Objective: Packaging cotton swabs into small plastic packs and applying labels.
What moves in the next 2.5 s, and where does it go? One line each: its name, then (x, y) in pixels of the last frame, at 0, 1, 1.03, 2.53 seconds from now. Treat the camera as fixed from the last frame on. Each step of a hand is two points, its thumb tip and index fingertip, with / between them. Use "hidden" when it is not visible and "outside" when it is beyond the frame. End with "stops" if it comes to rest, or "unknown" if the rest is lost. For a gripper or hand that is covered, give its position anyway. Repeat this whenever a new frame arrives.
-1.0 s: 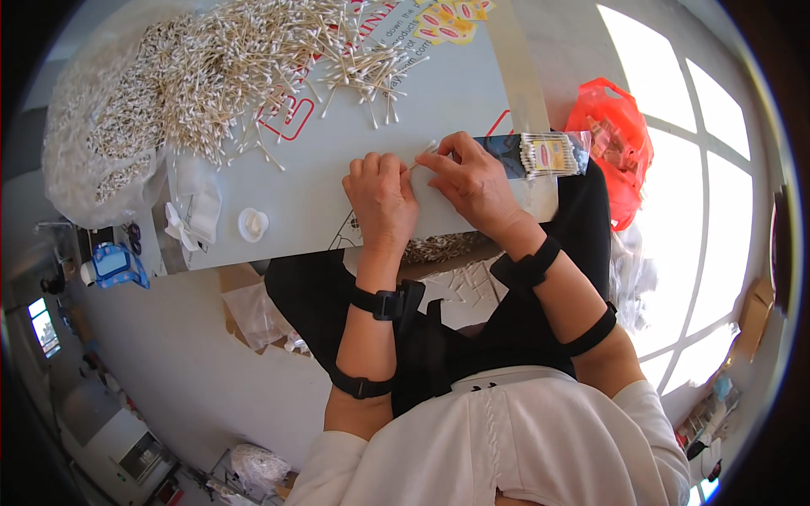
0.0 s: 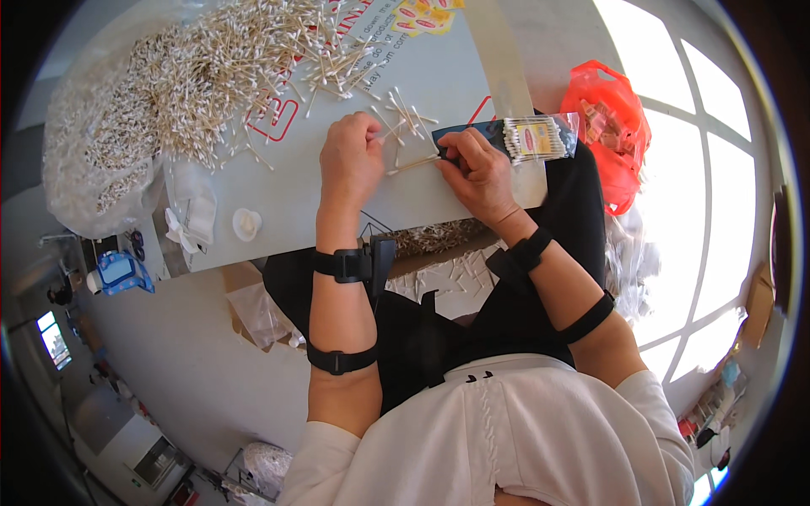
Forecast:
small bunch of cotton swabs: (402, 118) (404, 120) (403, 120) (407, 137)
wooden cotton swab: hidden (438, 87) (438, 86) (413, 109)
left hand: (378, 146)/(378, 141) (387, 133)/(381, 128) (385, 131)/(380, 126) (408, 182)/(396, 164)
right hand: (444, 165)/(446, 149) (444, 125)/(454, 111) (445, 118)/(455, 105) (433, 145)/(438, 143)

